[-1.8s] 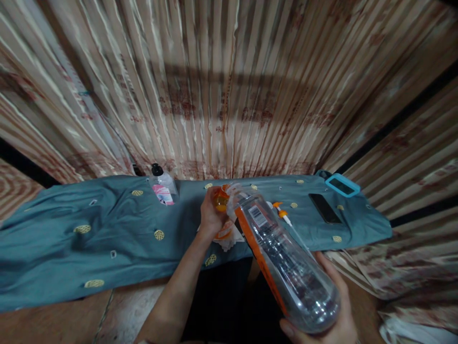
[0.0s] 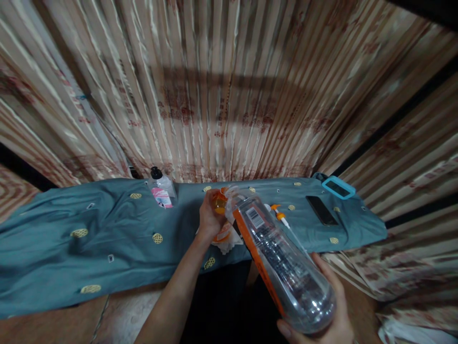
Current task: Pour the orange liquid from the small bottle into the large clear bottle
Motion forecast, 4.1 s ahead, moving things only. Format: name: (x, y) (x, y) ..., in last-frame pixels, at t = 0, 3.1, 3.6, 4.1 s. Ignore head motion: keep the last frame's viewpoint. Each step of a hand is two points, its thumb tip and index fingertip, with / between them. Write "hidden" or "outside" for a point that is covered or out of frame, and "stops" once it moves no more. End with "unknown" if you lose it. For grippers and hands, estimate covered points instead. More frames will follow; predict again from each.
large clear bottle with orange label: (282, 263) (271, 259) (273, 266) (272, 266)
right hand: (280, 308)/(313, 258) (269, 306)/(306, 264) (269, 308)/(307, 269) (267, 309)/(306, 270)

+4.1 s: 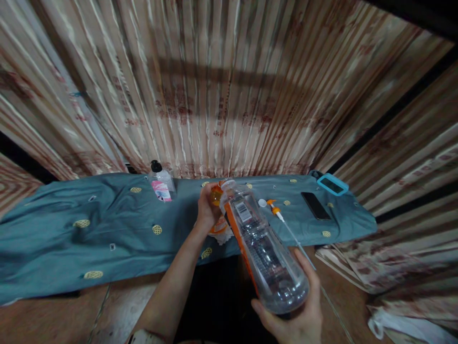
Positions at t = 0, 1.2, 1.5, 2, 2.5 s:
large clear bottle with orange label: (263, 250) (270, 238) (271, 240) stops
right hand: (257, 287)/(294, 254) (276, 284)/(290, 250) (279, 286)/(291, 251) (282, 288)/(293, 256) (284, 289)/(293, 256)

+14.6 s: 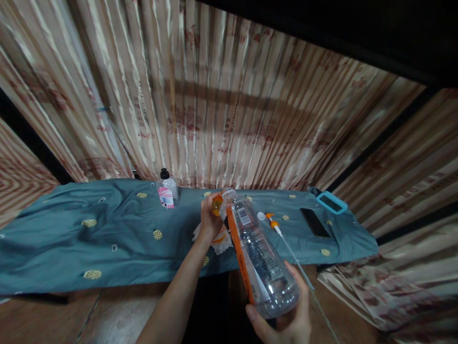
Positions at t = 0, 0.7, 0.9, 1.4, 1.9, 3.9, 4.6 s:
right hand: (253, 294)/(284, 267) (252, 293)/(284, 266) (252, 295)/(285, 267) (252, 297)/(291, 263) (254, 296)/(285, 266) (269, 298)/(278, 265) (273, 297)/(280, 270)

